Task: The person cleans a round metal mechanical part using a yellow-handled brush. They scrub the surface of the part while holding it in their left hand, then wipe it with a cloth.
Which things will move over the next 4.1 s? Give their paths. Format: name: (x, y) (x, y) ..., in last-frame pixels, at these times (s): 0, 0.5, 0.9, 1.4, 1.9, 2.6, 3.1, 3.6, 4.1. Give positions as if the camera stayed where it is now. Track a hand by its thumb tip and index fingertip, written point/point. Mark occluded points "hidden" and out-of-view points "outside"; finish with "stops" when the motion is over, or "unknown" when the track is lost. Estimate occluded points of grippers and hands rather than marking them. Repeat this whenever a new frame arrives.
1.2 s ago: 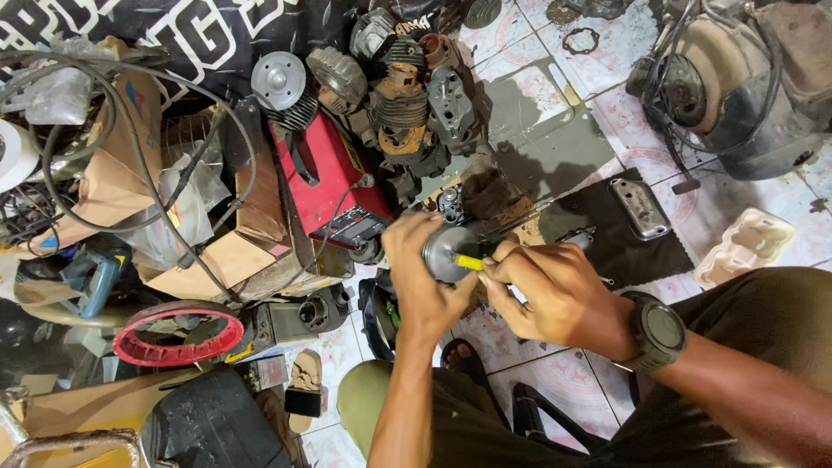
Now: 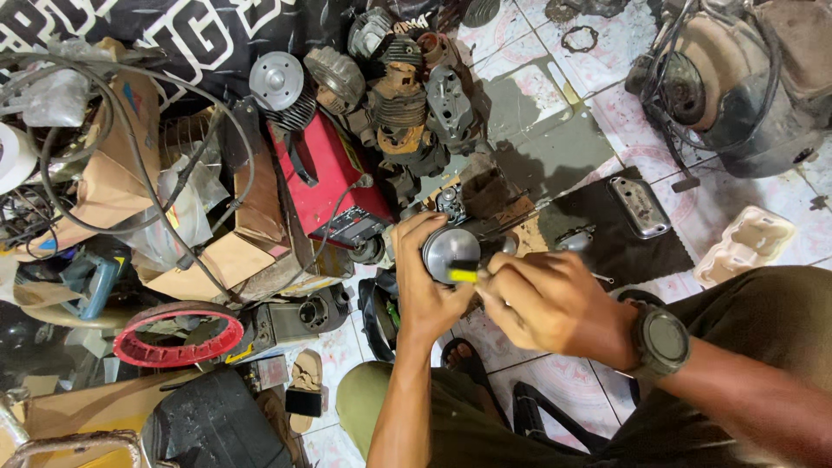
round metal piston: (450, 254) (453, 257) (453, 256) (457, 252) (445, 258) (435, 258) (410, 254) (460, 257) (468, 277)
yellow-handled brush: (468, 276) (481, 246) (480, 247) (473, 267) (489, 249) (534, 233) (567, 186) (536, 280) (536, 293)
left hand: (472, 265)/(444, 220) (477, 265)/(449, 222) (473, 268)/(448, 223) (480, 262)/(449, 218) (463, 268)/(437, 226) (463, 266)/(418, 218) (440, 261)/(411, 236) (497, 273)/(449, 232) (506, 289)/(456, 245)
right hand: (487, 279)/(501, 300) (495, 257)/(509, 277) (494, 263)/(507, 275) (497, 265)/(495, 281) (515, 251)/(517, 264) (518, 239)/(524, 232) (551, 181)/(557, 171) (530, 250)/(533, 247) (529, 263)/(531, 262)

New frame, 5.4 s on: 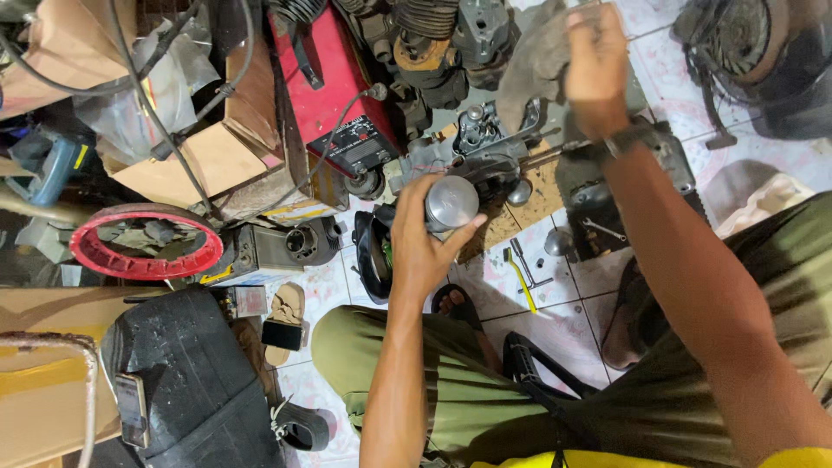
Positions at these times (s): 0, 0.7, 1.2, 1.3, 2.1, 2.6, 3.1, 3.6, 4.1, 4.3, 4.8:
round metal piston: (451, 205) hidden hidden hidden (452, 243) (455, 243) (461, 240) (468, 237) (474, 234) (474, 246) (480, 248)
gray-brown cloth rag: (533, 68) (453, 243) (460, 242) (463, 243) (550, 189) (501, 216) (487, 248) (482, 238) (518, 189) (492, 213) (508, 220)
left hand: (482, 218)/(443, 177) (477, 244)/(452, 236) (471, 251)/(457, 250) (466, 251)/(457, 251) (422, 271)/(457, 218) (409, 225)/(450, 201) (440, 237)/(455, 205) (438, 235)/(456, 208) (443, 216)/(468, 210) (445, 223)/(466, 215) (458, 236)/(478, 225)
right hand: (577, 16)/(573, 9) (454, 265)/(453, 211) (450, 271)/(455, 225) (454, 257)/(470, 231) (557, 138)/(523, 143) (538, 168)/(492, 168) (474, 224)/(476, 216) (462, 248)/(477, 226) (566, 122)/(507, 129) (505, 178)/(504, 158) (493, 205)/(496, 214)

